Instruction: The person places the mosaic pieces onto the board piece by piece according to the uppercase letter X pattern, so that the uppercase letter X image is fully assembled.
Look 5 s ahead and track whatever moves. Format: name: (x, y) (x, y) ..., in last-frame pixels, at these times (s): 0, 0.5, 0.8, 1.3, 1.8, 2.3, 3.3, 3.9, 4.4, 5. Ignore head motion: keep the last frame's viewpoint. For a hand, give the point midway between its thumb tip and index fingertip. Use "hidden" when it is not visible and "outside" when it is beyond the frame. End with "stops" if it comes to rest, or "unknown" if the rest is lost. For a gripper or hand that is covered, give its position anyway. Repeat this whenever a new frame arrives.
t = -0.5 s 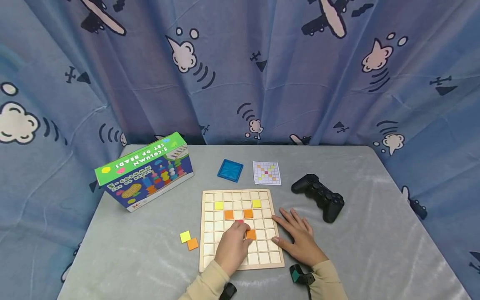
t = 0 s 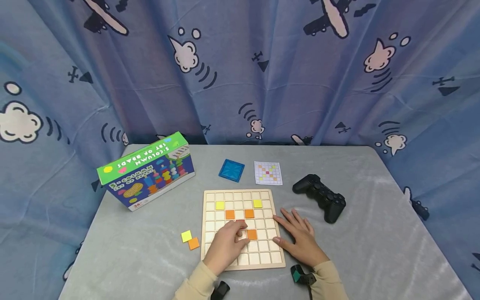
yellow square mosaic tile: (186, 236) (186, 236) (186, 236) (186, 238) (184, 237) (204, 238) (219, 246) stops
left hand: (256, 233) (204, 230) (194, 233) (195, 237) (195, 235) (212, 236) (227, 247) (230, 248) (218, 236) (201, 237)

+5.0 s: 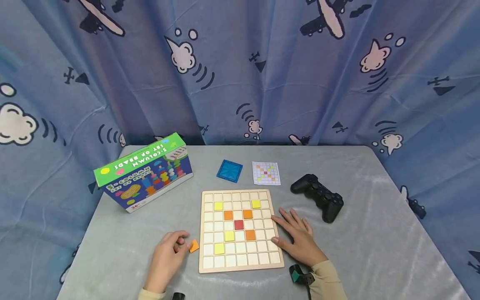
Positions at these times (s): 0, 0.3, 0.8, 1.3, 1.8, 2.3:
orange square mosaic tile: (193, 246) (193, 245) (192, 246) (225, 232) (260, 242) (262, 245)
left hand: (200, 238) (203, 241) (203, 244) (234, 230) (268, 241) (270, 246)

